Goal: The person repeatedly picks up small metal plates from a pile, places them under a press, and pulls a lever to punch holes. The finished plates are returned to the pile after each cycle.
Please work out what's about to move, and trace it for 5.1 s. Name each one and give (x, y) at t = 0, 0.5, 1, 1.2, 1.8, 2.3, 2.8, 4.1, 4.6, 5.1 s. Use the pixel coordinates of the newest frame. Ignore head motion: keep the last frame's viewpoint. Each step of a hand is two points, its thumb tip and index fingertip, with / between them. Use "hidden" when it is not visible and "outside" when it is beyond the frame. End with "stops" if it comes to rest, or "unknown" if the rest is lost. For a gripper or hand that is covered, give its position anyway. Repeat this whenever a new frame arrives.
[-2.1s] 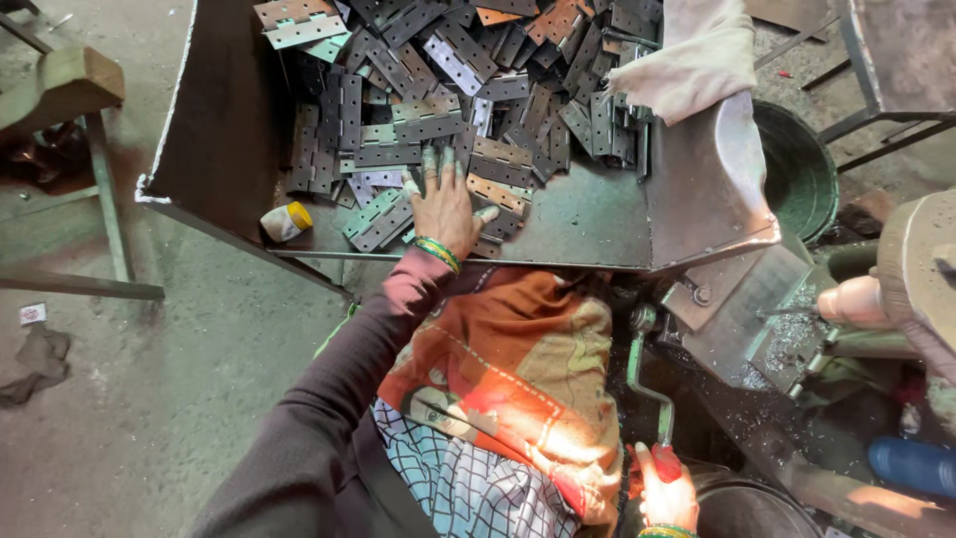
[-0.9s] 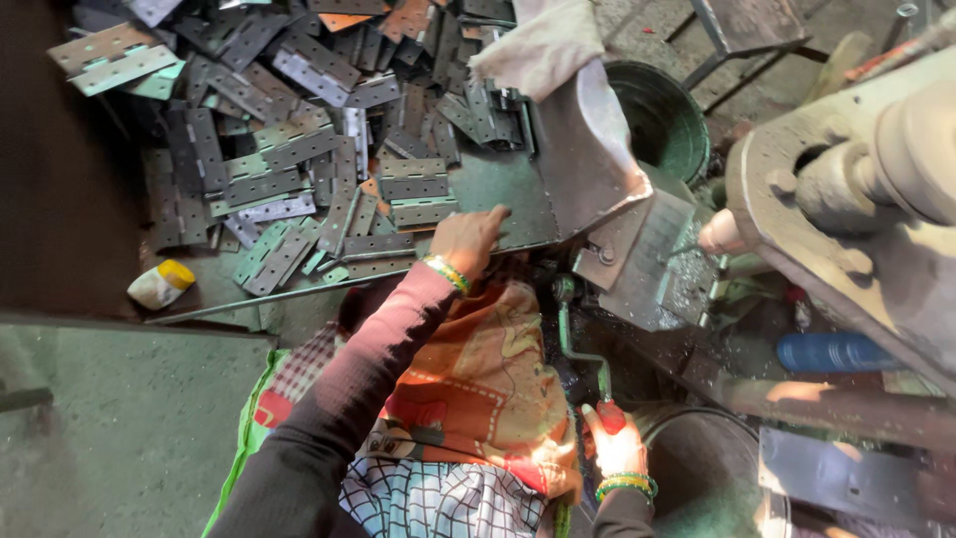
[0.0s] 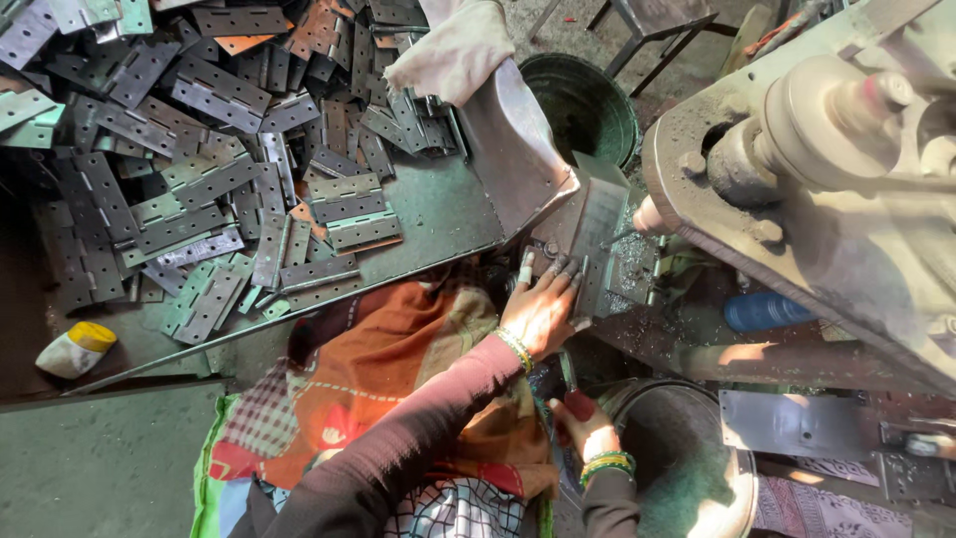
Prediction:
dark steel hinge with holes: (580, 284) (602, 255) (600, 252) (602, 252) (607, 242) (608, 237) (609, 222) (609, 308) (598, 272) (597, 263)
bent metal lever with red handle: (578, 403) (586, 398) (580, 396) (589, 399) (597, 397) (585, 400) (581, 400) (597, 392) (595, 393) (597, 401)
left hand: (580, 322)/(579, 273) (595, 288)/(598, 248) (592, 285)/(595, 253) (592, 286)/(597, 253) (594, 273)/(603, 244) (589, 271)/(600, 241) (592, 263)/(599, 240) (588, 301)/(605, 290) (614, 313)/(605, 294) (590, 289)/(587, 266)
right hand: (554, 398)/(561, 404) (561, 391)/(578, 394) (563, 390)/(583, 391) (568, 394)/(577, 401) (577, 393)/(595, 397) (562, 393)/(581, 396) (558, 395)/(576, 400) (572, 399)/(588, 391) (577, 395)/(593, 398) (572, 396)/(596, 400)

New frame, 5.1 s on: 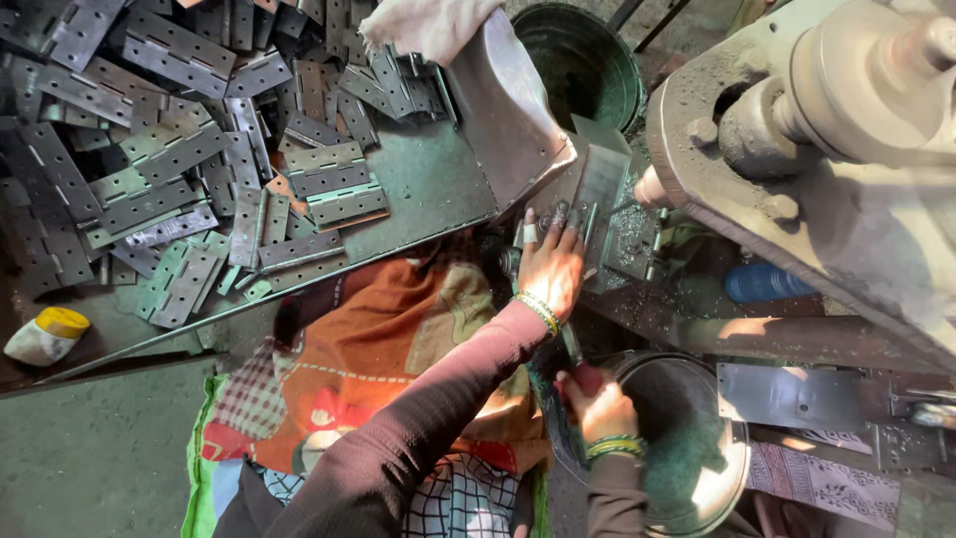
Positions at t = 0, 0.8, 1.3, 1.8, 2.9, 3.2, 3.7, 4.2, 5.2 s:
dark steel hinge with holes: (587, 236) (595, 215) (596, 214) (600, 193) (614, 138) hidden hidden hidden hidden
grey steel hinge with holes: (347, 205) (347, 205) (347, 205) (347, 205) (347, 205) (347, 205) (362, 191) (367, 179) (588, 229)
left hand: (579, 264)/(577, 240) (578, 253)/(587, 221) (576, 258)/(583, 225) (584, 241)/(588, 209) (592, 237)/(592, 203) (531, 285)/(541, 258) (353, 197)/(352, 184) (359, 178)/(358, 175) (581, 271)/(581, 235)
right hand: (561, 375)/(587, 378) (547, 374)/(568, 382) (548, 372)/(568, 377) (554, 374)/(574, 380) (559, 373)/(567, 386) (555, 370)/(563, 385) (556, 367)/(564, 384) (551, 367)/(565, 378) (571, 374)/(591, 385)

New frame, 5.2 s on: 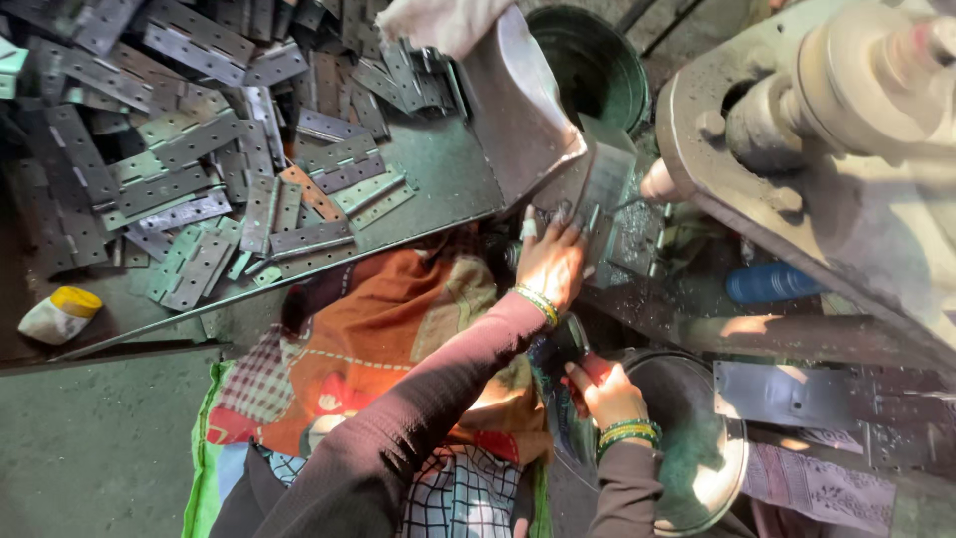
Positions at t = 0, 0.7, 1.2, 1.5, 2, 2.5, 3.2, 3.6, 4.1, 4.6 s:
grey steel hinge with holes: (592, 230) (594, 225) (597, 217) (600, 210) (605, 196) (609, 181) (603, 193) (599, 208) (604, 286) (584, 245)
bent metal lever with red handle: (595, 368) (591, 374) (599, 365) (575, 374) (572, 376) (578, 379) (591, 366) (601, 359) (597, 362) (593, 362)
left hand: (583, 271)/(584, 236) (587, 263)/(587, 236) (587, 254)/(593, 224) (586, 247)/(594, 217) (585, 233)/(597, 199) (594, 219)/(600, 197) (593, 286)/(589, 234) (614, 269)/(590, 207) (583, 283)/(598, 273) (595, 293)/(599, 266)
right hand: (571, 373)/(590, 384) (565, 374)/(581, 369) (578, 370)/(595, 382) (553, 370)/(571, 372) (552, 369)/(577, 370) (559, 371)/(582, 372) (567, 367)/(588, 382) (576, 358)/(597, 371) (585, 387)/(579, 355) (575, 364)/(595, 364)

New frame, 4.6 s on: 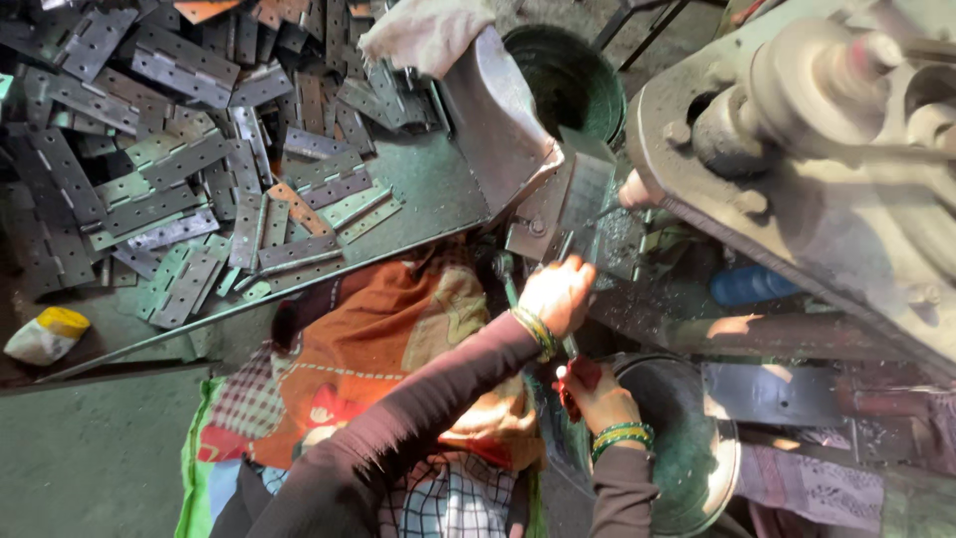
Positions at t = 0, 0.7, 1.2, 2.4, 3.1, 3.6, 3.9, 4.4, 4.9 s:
grey steel hinge with holes: (566, 256) (575, 234) (583, 218) (590, 192) hidden hidden hidden hidden hidden
bent metal lever with red handle: (581, 371) (564, 383) (563, 382) (565, 382) (574, 373) (564, 378) (562, 376) (561, 369) (567, 368)
left hand: (579, 302)/(582, 276) (565, 268)/(569, 236) (571, 254)/(576, 223) (577, 240)/(581, 214) (506, 276)/(510, 259) (324, 189)/(322, 152) (332, 192)/(300, 158) (331, 186)/(302, 163) (340, 187)/(309, 159)
right hand: (563, 373)/(583, 372) (540, 381)/(552, 383) (544, 376)/(565, 376) (540, 378)/(556, 383) (549, 372)/(572, 381) (543, 377)/(559, 383) (544, 375)/(563, 381) (544, 372)/(570, 374) (548, 369)/(577, 371)

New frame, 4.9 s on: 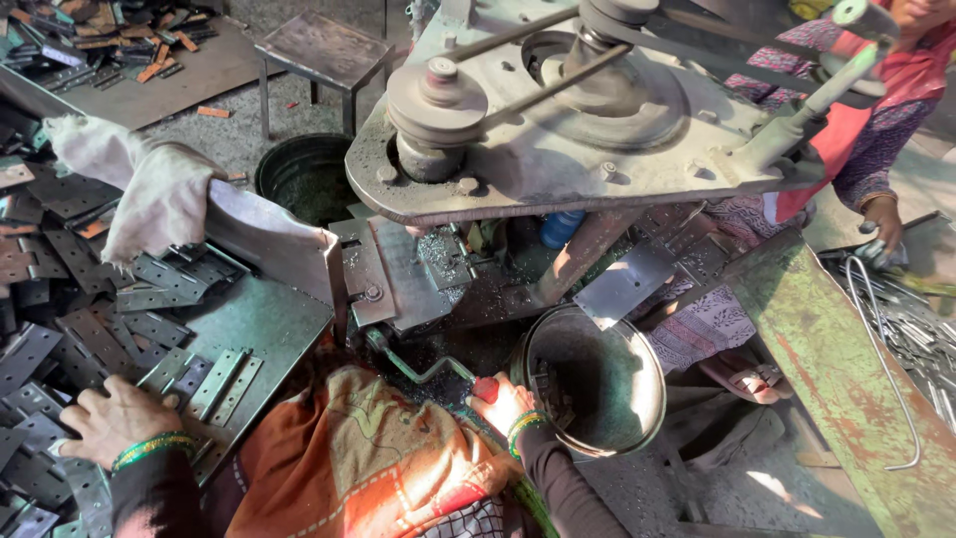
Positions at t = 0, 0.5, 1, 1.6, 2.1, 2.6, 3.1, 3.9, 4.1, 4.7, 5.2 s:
left hand: (174, 396)/(122, 394) (183, 403)/(152, 410) (179, 400)/(158, 401) (192, 402)/(174, 410) (198, 403)/(179, 409) (188, 402)/(167, 406) (187, 398)/(166, 402) (186, 404)/(165, 409) (182, 409)/(162, 417) (183, 412)/(162, 420) (182, 409)/(140, 398)
right hand: (469, 402)/(494, 384) (467, 392)/(495, 354) (594, 275)/(671, 215) (476, 385)/(589, 264) (351, 447)/(413, 329) (218, 522)/(184, 423) (616, 323)/(707, 269) (335, 399)/(328, 350) (323, 412)/(315, 364) outside/(218, 521) (307, 414)/(309, 404)

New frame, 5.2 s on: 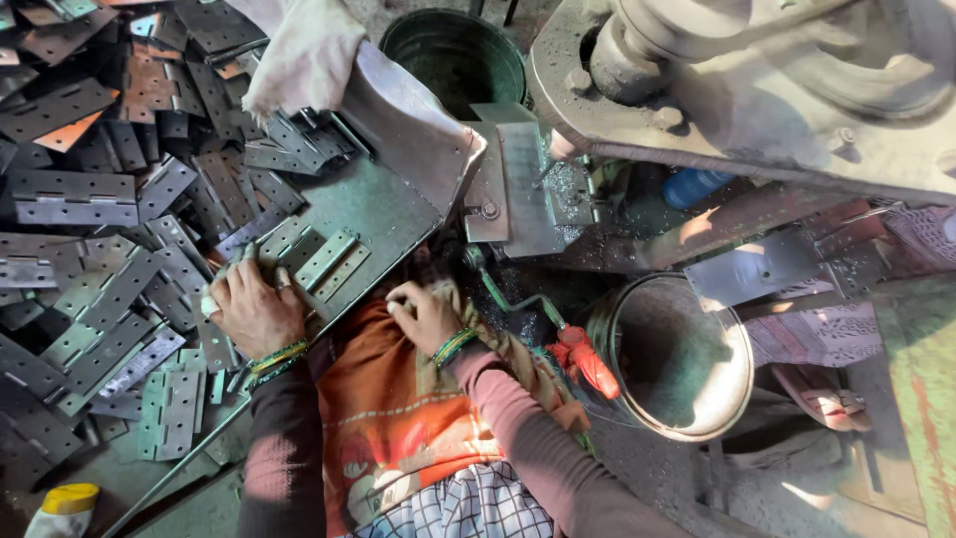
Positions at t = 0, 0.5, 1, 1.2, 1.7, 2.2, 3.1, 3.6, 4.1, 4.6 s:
left hand: (283, 271)/(249, 251) (275, 273)/(255, 278) (275, 274)/(254, 276) (276, 274)/(256, 277) (280, 276)/(260, 279) (278, 276)/(256, 279) (280, 270)/(259, 275) (280, 267)/(256, 271) (280, 264)/(250, 260) (285, 273)/(254, 254)
right hand: (390, 307)/(393, 298) (380, 313)/(384, 301) (383, 312)/(385, 299) (386, 312)/(388, 298) (388, 308)/(391, 294) (383, 312)/(385, 294) (381, 313)/(383, 294) (382, 313)/(383, 295) (379, 313)/(380, 296) (375, 307)/(376, 289)

